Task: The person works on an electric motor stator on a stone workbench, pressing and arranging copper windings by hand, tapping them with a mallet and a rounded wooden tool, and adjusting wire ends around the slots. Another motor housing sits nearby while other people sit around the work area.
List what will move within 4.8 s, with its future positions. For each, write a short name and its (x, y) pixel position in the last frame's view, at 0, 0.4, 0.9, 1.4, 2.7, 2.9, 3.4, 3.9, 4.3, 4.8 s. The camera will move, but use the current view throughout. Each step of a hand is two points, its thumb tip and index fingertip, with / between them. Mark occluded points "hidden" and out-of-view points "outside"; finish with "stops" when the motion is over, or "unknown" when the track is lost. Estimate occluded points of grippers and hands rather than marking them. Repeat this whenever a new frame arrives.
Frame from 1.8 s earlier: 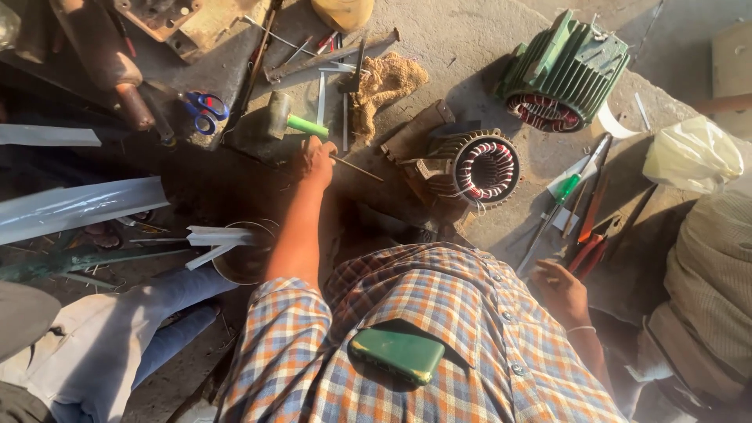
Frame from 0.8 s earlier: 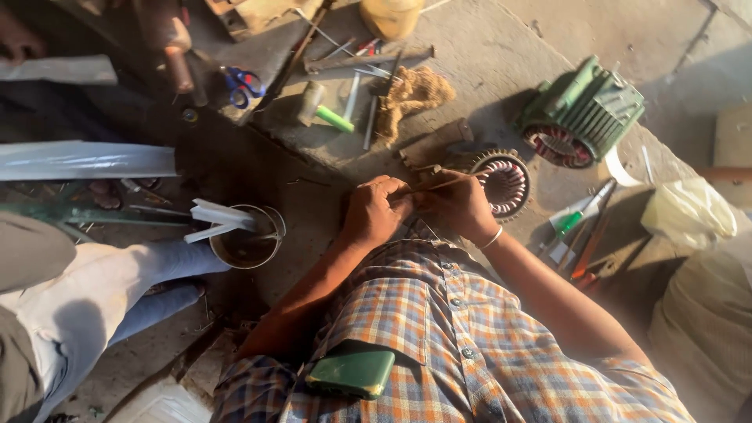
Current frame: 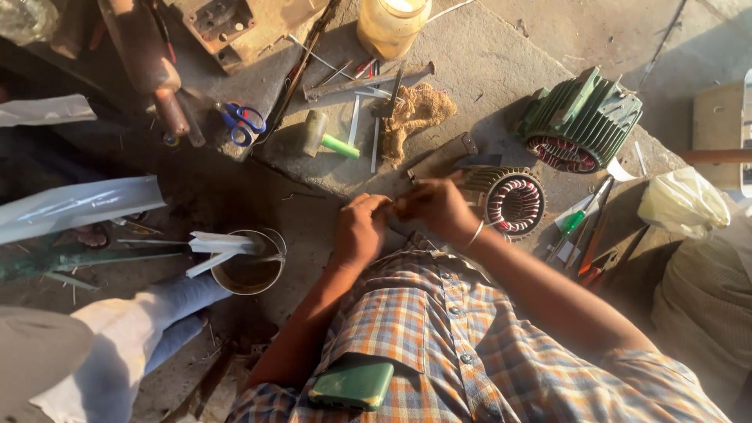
small motor stator with copper windings: (509, 203) (509, 203) (509, 203) (509, 203) (510, 201) (498, 201) (491, 199) (501, 196) stops
thin brown stick: (402, 150) (382, 123) (375, 123) stops
left hand: (382, 208)/(388, 200) (374, 201)/(376, 184) (481, 228)/(489, 204) (470, 235)/(481, 234) (475, 214)/(485, 212) (482, 207)/(484, 208) (469, 212)/(476, 209) (479, 211)/(486, 206) (473, 222)/(474, 216) (477, 219)/(478, 216)
right hand: (402, 211)/(400, 204) (397, 149)/(394, 137) (497, 230)/(492, 225) (494, 249)/(498, 243) (501, 243)/(505, 232) (509, 251)/(512, 243) (500, 247)/(500, 241) (482, 225)/(482, 221) (481, 222)/(479, 219) (485, 225)/(482, 225)

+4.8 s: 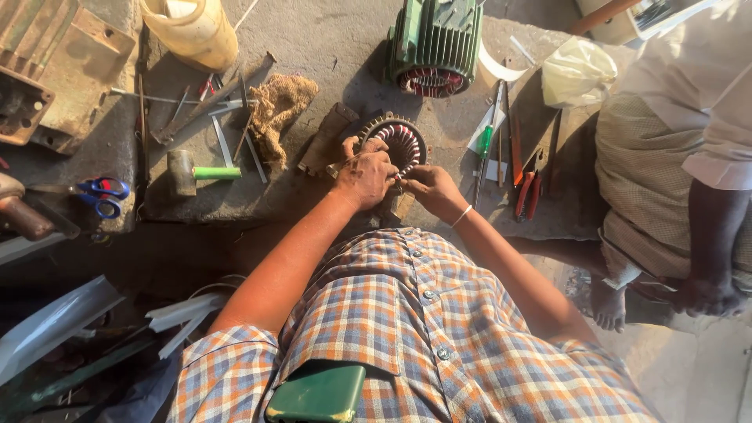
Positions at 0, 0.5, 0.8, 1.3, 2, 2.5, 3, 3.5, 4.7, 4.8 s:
mallet with green handle: (195, 173) (195, 173) (195, 173) (195, 173) (195, 173) (195, 173) (195, 173) (195, 173) (391, 139) (475, 165)
left hand: (393, 180)/(393, 176) (399, 186)/(395, 182) (393, 193)/(384, 194) (396, 185)/(397, 181) (396, 186)/(385, 183) (374, 187)/(378, 192) (375, 178)/(382, 171) (387, 146)/(386, 154) (393, 145)/(389, 129) (477, 177)/(481, 128)
right hand: (402, 182)/(402, 183) (406, 192)/(403, 193) (414, 184)/(412, 181) (394, 186)/(396, 179) (400, 189)/(412, 191) (391, 180)/(398, 175) (394, 177)/(387, 162) (445, 187)/(445, 187) (474, 203)/(465, 183) (462, 204)/(449, 185)

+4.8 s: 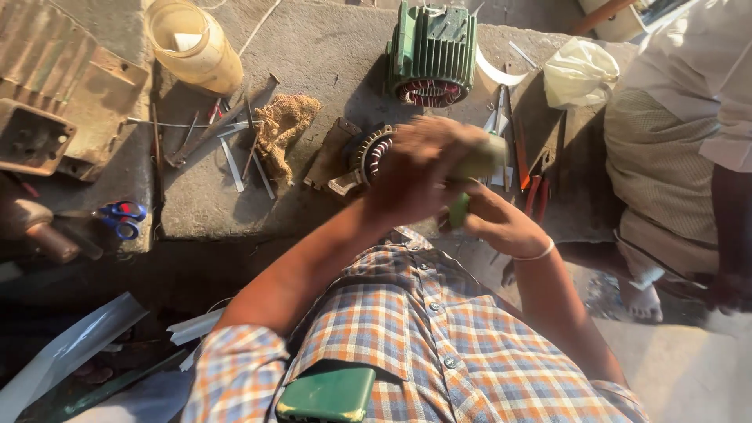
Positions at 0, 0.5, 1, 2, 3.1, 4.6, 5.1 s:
mallet with green handle: (472, 174) (492, 210) (481, 212) (431, 203) (423, 191) (422, 161) (401, 164)
small motor stator with copper windings: (378, 159) (390, 166) (392, 166) (401, 165) (398, 163) (387, 161) (388, 162)
left hand: (475, 185)/(475, 138) (375, 167)/(382, 165) (395, 180)/(389, 171) (402, 174)/(412, 124) (400, 170)/(413, 122) (414, 223)/(417, 220) (411, 219)/(416, 215)
right hand: (463, 212)/(451, 193) (478, 228)/(474, 226) (471, 230)/(467, 232) (426, 220)/(427, 208) (435, 211)/(437, 203) (423, 196)/(432, 181) (413, 196)/(421, 186)

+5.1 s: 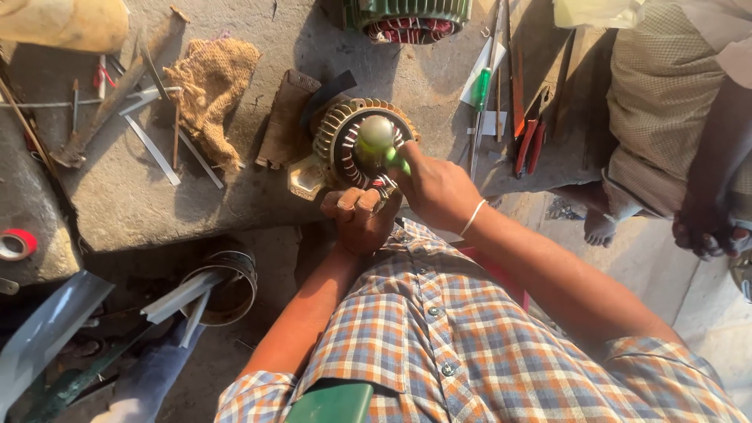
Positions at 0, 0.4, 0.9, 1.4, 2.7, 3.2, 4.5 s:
mallet with green handle: (381, 147) (394, 141) (399, 159) (422, 133) (477, 145) stops
small motor stator with copper windings: (364, 147) (360, 142) (356, 130) (351, 129) (361, 140) (360, 135) (359, 129)
left hand: (393, 196)/(400, 192) (395, 193)/(401, 189) (384, 184)/(389, 179) (378, 174)/(382, 169) (380, 200)/(380, 193) (369, 164)/(362, 161) (346, 152)/(341, 143)
right hand: (395, 174)/(404, 159) (401, 172)/(412, 150) (412, 169)/(416, 145) (417, 140)/(429, 120) (386, 180)/(373, 177) (388, 192)/(376, 188) (368, 156)/(373, 147)

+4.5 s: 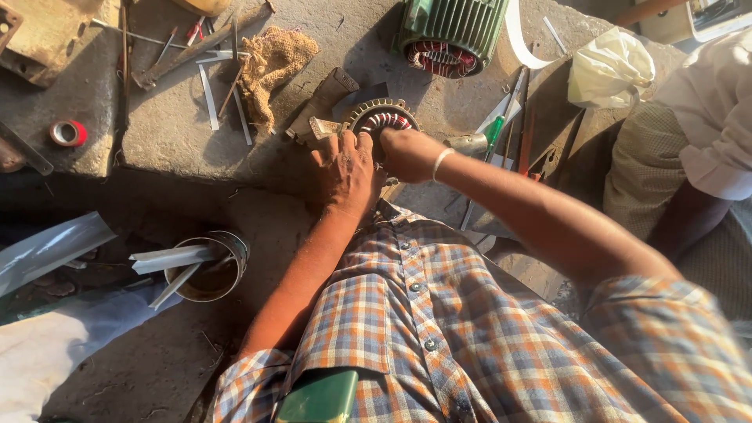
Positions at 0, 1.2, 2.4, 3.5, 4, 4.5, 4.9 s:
mallet with green handle: (470, 145) (470, 145) (470, 145) (470, 145) (470, 145) (458, 153) (465, 171)
small motor stator with copper windings: (381, 134) (373, 135) (380, 134) (378, 129) (371, 129) (360, 145) (376, 149)
left hand: (364, 149)/(362, 139) (371, 155)/(373, 160) (388, 169)/(381, 164) (384, 156)/(377, 163) (373, 157)/(375, 154) (358, 147)/(358, 116) (373, 151)/(395, 100)
right hand: (381, 160)/(389, 156) (377, 144)/(383, 143) (394, 184)/(401, 184) (396, 149)/(402, 152) (380, 166)/(383, 162) (436, 181)/(460, 163) (453, 184)/(460, 175)

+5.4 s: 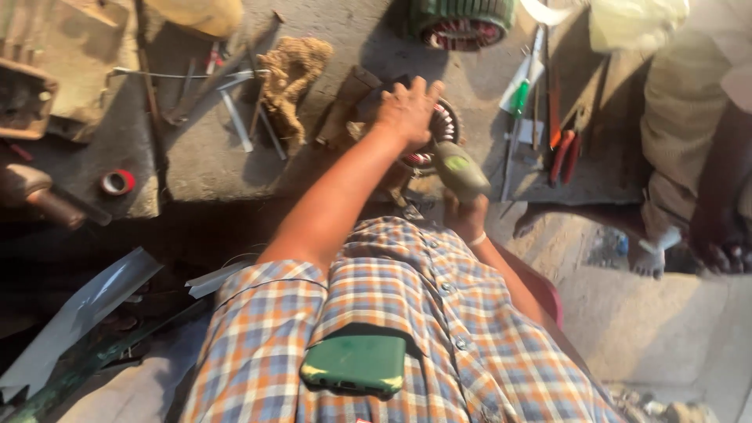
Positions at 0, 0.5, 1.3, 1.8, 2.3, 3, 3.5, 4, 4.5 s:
mallet with green handle: (462, 174) (500, 157) (436, 122) (434, 127) (449, 136) (481, 106) (497, 120) stops
small motor stator with copper windings: (423, 132) (426, 132) (407, 135) (411, 133) (407, 130) (400, 130) (397, 136) (411, 140) (408, 139)
left hand: (423, 135)/(438, 87) (435, 127)/(452, 82) (440, 186)/(441, 184) (445, 186)/(446, 186) (438, 180)/(440, 176) (426, 174)/(428, 168) (410, 188)/(414, 189) (420, 195)/(422, 191) (406, 181)/(403, 174)
right hand: (449, 192)/(448, 182) (483, 171)/(479, 175) (442, 145)/(449, 122) (442, 158)/(451, 142) (457, 157)/(465, 137) (476, 126)/(485, 109) (410, 98)/(396, 93) (422, 189)/(417, 175) (420, 198)/(413, 189)

